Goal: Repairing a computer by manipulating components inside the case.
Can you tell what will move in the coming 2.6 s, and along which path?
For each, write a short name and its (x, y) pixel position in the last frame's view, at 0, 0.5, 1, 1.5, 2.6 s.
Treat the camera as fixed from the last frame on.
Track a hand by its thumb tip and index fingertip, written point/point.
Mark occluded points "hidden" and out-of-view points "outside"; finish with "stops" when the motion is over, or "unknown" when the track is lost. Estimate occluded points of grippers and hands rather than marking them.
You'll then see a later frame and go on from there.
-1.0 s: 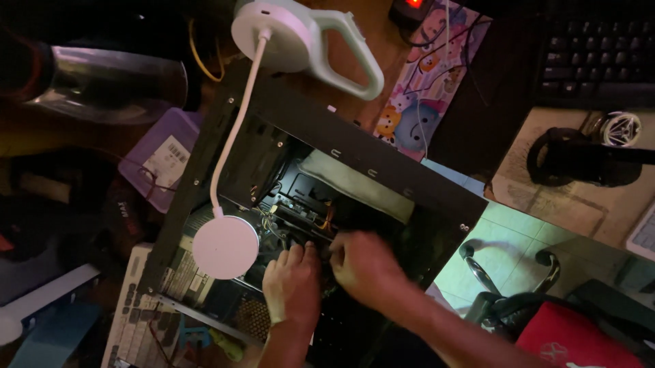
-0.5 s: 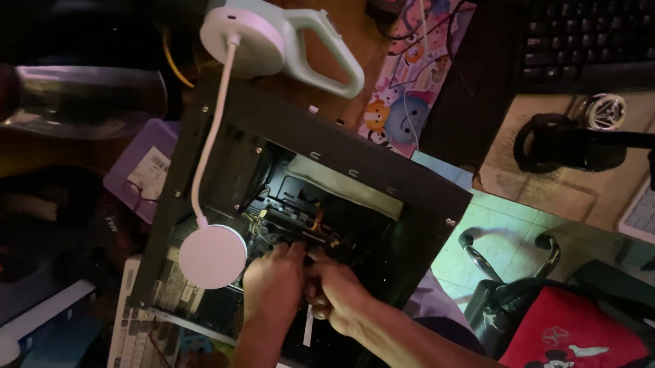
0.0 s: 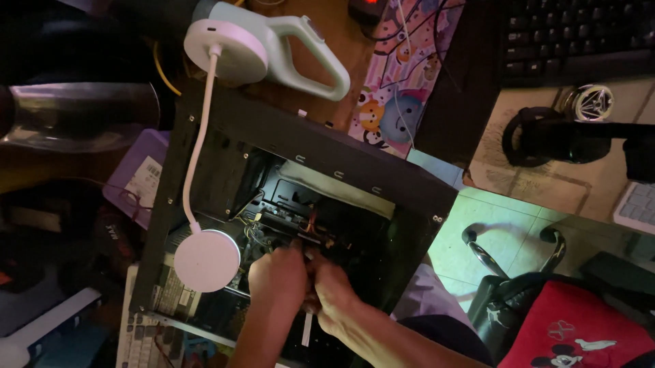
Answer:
left hand: (297, 265)/(293, 257) (297, 254)/(298, 252) (298, 253)/(298, 255) (287, 265)/(280, 263) (286, 248)/(246, 260)
right hand: (309, 254)/(305, 273) (309, 256)/(304, 264) (304, 253)/(295, 256) (299, 265)/(296, 260) (288, 245)/(288, 240)

